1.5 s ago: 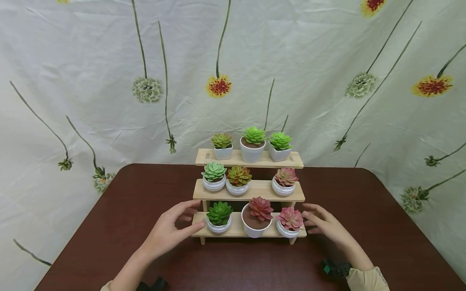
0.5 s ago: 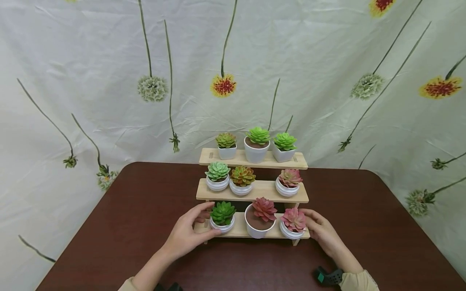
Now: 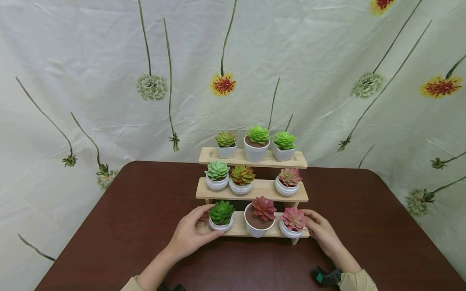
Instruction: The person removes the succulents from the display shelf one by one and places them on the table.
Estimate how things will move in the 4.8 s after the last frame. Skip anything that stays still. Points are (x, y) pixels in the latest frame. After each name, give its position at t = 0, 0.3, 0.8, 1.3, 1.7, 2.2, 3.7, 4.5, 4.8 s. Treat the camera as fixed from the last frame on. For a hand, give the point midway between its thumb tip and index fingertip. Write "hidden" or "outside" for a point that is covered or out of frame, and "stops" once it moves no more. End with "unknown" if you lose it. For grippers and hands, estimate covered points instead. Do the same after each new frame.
dark green succulent in ribbed white pot: (221, 217) (217, 215) (196, 199) (182, 193) (180, 195) (181, 201) (184, 206) stops
left hand: (211, 218) (207, 215) (186, 202) (172, 196) (170, 198) (171, 203) (175, 195) (227, 216) (241, 221)

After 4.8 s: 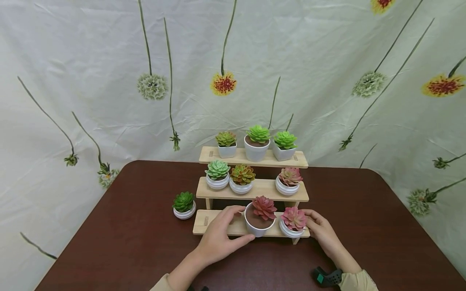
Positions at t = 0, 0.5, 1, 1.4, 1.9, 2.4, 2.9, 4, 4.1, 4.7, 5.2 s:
dark red succulent in wide white pot: (261, 216) (261, 216) (257, 213) (247, 204) (223, 191) (193, 180) (172, 179) (160, 194) (161, 195) (162, 200) (162, 200)
left hand: (241, 221) (250, 216) (246, 213) (236, 206) (213, 193) (183, 184) (163, 180) (152, 193) (152, 194) (154, 200) (153, 199)

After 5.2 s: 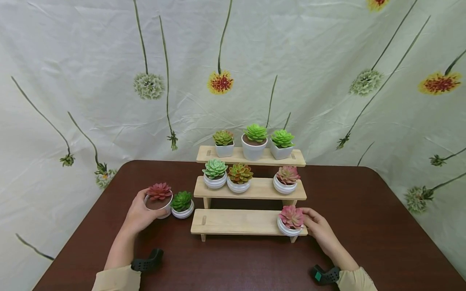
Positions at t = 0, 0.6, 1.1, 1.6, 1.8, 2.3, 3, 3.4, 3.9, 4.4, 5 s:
left hand: (151, 199) (149, 188) (153, 178) (174, 178) (182, 180) (206, 188) (238, 206) (253, 213) (263, 219) (273, 220) (282, 217)

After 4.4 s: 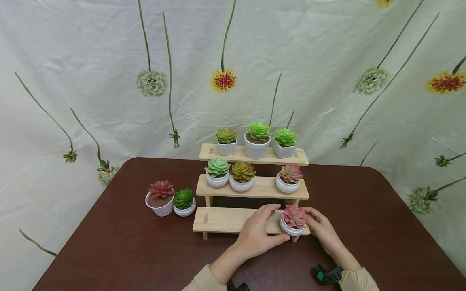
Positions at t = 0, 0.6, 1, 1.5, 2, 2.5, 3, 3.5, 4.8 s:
pink succulent in ribbed white pot: (293, 219) (293, 219) (292, 219) (290, 217) (276, 204) (262, 198) (244, 190) (231, 187) (197, 182)
left hand: (275, 219) (284, 216) (285, 217) (284, 216) (271, 205) (258, 197) (239, 189) (227, 186) (192, 181)

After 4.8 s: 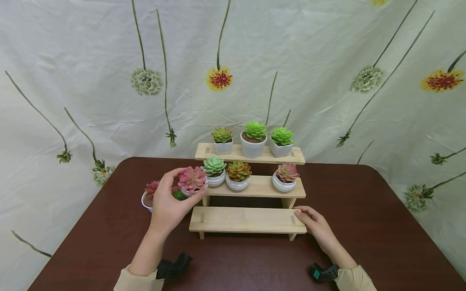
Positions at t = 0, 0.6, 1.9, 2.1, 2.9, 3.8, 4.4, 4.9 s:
pink succulent in ribbed white pot: (193, 182) (172, 181) (142, 181) (138, 181) (126, 186) (131, 195) stops
left hand: (187, 180) (166, 178) (136, 177) (132, 178) (118, 183) (121, 192) (122, 191) (116, 180)

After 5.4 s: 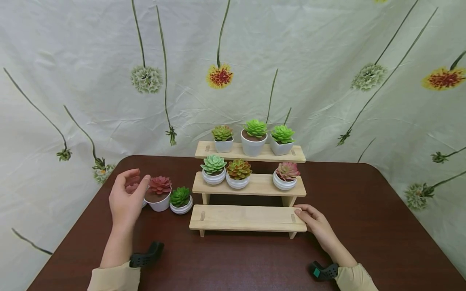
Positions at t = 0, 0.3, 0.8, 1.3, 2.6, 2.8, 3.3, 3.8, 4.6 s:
mint green succulent in ribbed white pot: (213, 170) (213, 170) (213, 170) (213, 170) (214, 169) (213, 170) (208, 174) (200, 180) (187, 192)
left hand: (134, 173) (148, 172) (172, 173) (188, 174) (203, 170) (203, 170) (200, 175) (193, 180) (181, 193)

